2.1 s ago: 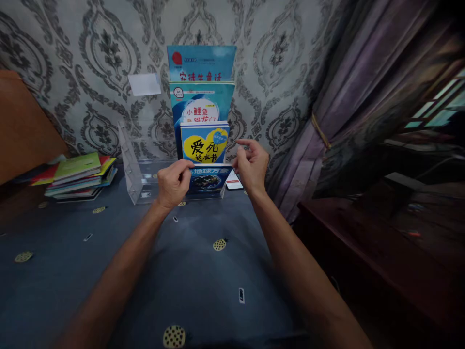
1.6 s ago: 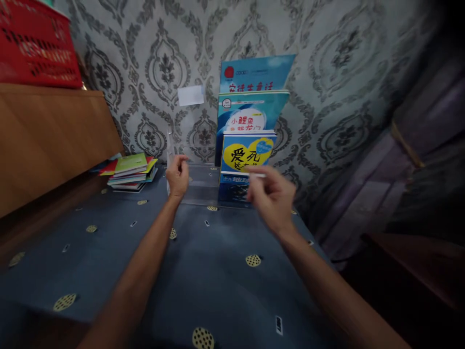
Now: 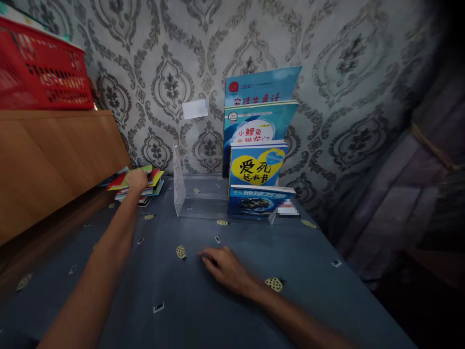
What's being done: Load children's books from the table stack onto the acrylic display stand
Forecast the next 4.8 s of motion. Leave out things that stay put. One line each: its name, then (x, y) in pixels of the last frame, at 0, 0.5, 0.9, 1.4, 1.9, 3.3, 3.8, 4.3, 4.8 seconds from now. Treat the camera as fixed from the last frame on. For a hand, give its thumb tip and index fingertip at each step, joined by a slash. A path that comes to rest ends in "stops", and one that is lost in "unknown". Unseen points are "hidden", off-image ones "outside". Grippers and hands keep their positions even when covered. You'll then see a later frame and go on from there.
green book with a girl on the cover: (138, 174) (133, 183) (132, 188) (135, 206) (145, 231) (201, 271) (200, 281) stops
left hand: (146, 172)/(142, 175) (144, 186)/(137, 184) (133, 198)/(137, 190) (141, 220)/(145, 208) (148, 243)/(153, 235) (180, 238)/(182, 239) (176, 233)/(180, 232) (178, 238)/(180, 239) (184, 242)/(184, 241)
right hand: (204, 258)/(195, 257) (204, 258)/(193, 257) (203, 258)/(193, 257) (203, 258)/(193, 257) (202, 258)/(194, 257) (169, 306)/(157, 301) (178, 259)/(171, 248) (206, 256)/(194, 250) (234, 295)/(228, 254)

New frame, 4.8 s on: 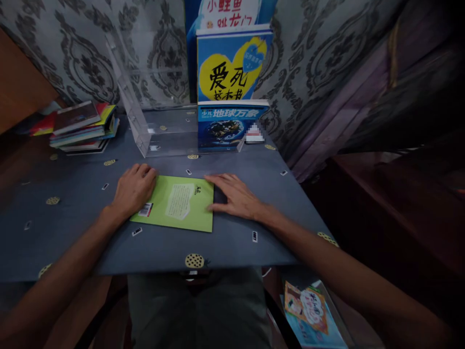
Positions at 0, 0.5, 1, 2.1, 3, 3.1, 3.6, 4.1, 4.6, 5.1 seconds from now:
green book with a girl on the cover: (176, 203) (178, 202) (177, 194) (196, 192) (198, 201) (198, 200) (198, 200) (197, 199) (182, 190) (177, 183)
left hand: (155, 178)/(156, 178) (178, 236)/(187, 199) (171, 216)/(175, 209) unknown
right hand: (206, 208)/(200, 180) (204, 195)/(196, 180) (206, 193)/(200, 187) (214, 181)/(220, 188) (181, 187)/(173, 178) (175, 187)/(168, 173) (202, 176)/(197, 166) (210, 174)/(203, 165) (214, 167)/(207, 165) (219, 161)/(211, 165)

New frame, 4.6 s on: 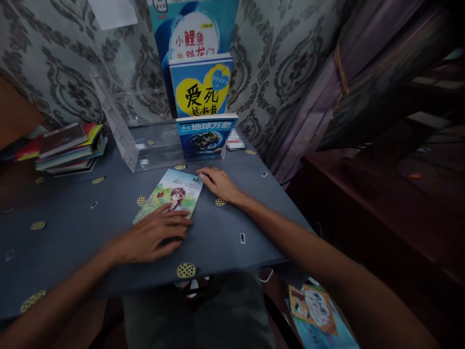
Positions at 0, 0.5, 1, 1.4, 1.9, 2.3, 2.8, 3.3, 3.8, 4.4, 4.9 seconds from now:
left hand: (181, 241)/(191, 240) (197, 198)/(191, 193) (196, 193)/(190, 195) (196, 192)/(191, 195) (196, 193)/(191, 195) (197, 193)/(191, 195) (197, 196)/(191, 194) (168, 197)/(170, 188) (174, 218)/(177, 196) (174, 225)/(176, 214) (171, 222)/(177, 213)
right hand: (199, 175)/(193, 174) (203, 170)/(197, 174) (206, 171)/(200, 176) (207, 168)/(200, 175) (207, 171)/(204, 181) (210, 168)/(203, 172) (201, 181)/(202, 187) (194, 191)/(191, 182) (187, 182)/(181, 173) (187, 189)/(180, 181) (186, 200)/(175, 198)

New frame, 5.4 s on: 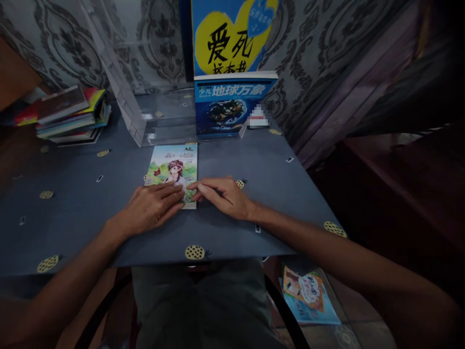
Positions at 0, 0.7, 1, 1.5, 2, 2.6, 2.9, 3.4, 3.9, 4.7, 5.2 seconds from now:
green book with a girl on the cover: (171, 175) (172, 176) (171, 175) (172, 177) (171, 179) (172, 179) (172, 179) (182, 179) (184, 179) (199, 173) (208, 167)
left hand: (181, 205)/(186, 195) (180, 206)/(186, 195) (180, 205)/(186, 195) (178, 194)/(185, 190) (162, 172)/(162, 162) (164, 167)/(158, 159) (158, 164)/(157, 158) (174, 168)/(164, 156) (178, 168)/(166, 156) (192, 158)/(181, 153) unknown
right hand: (198, 186)/(189, 196) (191, 212)/(189, 211) (191, 213)/(193, 213) (191, 179)/(185, 177) (190, 156)/(189, 145) (182, 194)/(186, 168) (185, 188)/(190, 160) (195, 167)/(197, 161) (197, 168)/(198, 163) (212, 155)/(215, 160) (226, 148)/(224, 153)

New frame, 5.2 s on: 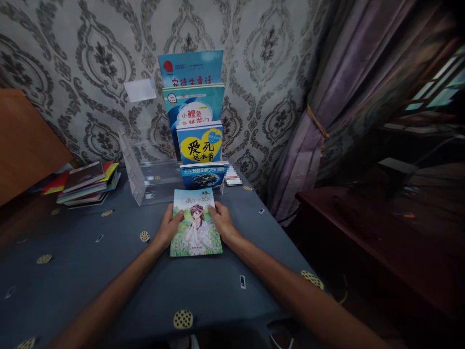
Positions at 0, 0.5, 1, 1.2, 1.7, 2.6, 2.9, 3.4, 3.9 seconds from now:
green book with a girl on the cover: (195, 222) (201, 218) (204, 216) (207, 216) (211, 211) (210, 204) (208, 200) (207, 188) (205, 181)
right hand: (208, 206)/(208, 209) (212, 201)/(211, 204) (215, 199)/(214, 202) (216, 198)/(217, 203) unknown

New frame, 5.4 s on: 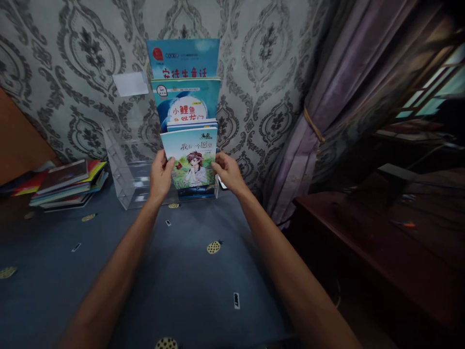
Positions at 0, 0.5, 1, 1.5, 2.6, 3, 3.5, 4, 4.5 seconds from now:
green book with a girl on the cover: (192, 159) (196, 166) (195, 168) (195, 172) (196, 176) stops
left hand: (175, 157)/(175, 151) (177, 165)/(174, 150) (176, 168)/(172, 148) (177, 169)/(170, 148) (178, 171)/(175, 171) (177, 170)/(175, 170) (177, 171)/(175, 170) (177, 170)/(175, 170) (174, 172)/(169, 168)
right hand: (210, 163)/(209, 162) (215, 171)/(212, 169) (215, 173)/(212, 172) (215, 175)/(212, 174) (217, 169)/(213, 165) (218, 168)/(213, 166) (218, 168)/(213, 167) (216, 167)/(212, 162) (213, 166)/(213, 159)

